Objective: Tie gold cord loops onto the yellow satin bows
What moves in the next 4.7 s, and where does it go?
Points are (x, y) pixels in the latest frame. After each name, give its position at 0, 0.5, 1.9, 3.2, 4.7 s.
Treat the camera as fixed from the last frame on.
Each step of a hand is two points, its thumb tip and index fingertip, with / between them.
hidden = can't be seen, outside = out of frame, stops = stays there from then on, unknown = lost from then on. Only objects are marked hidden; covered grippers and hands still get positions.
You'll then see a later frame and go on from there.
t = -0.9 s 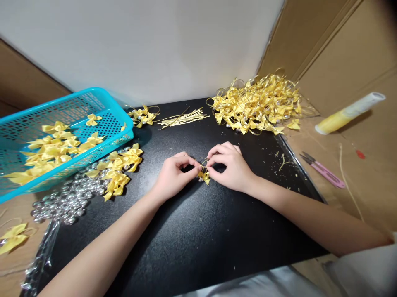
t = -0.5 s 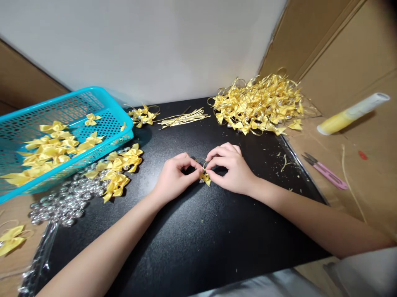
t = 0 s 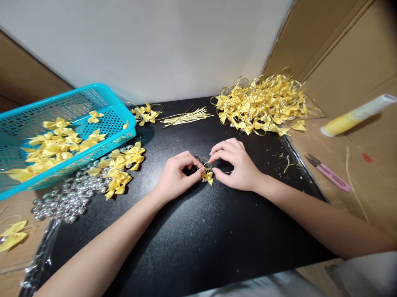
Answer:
left hand: (203, 169)/(203, 172) (202, 169)/(202, 172) (207, 171)/(208, 169) (201, 170)/(199, 162) (204, 171)/(202, 163)
right hand: (214, 169)/(213, 167) (216, 170)/(218, 167) (217, 160)/(220, 163) (205, 168)/(205, 170) (206, 166)/(206, 167)

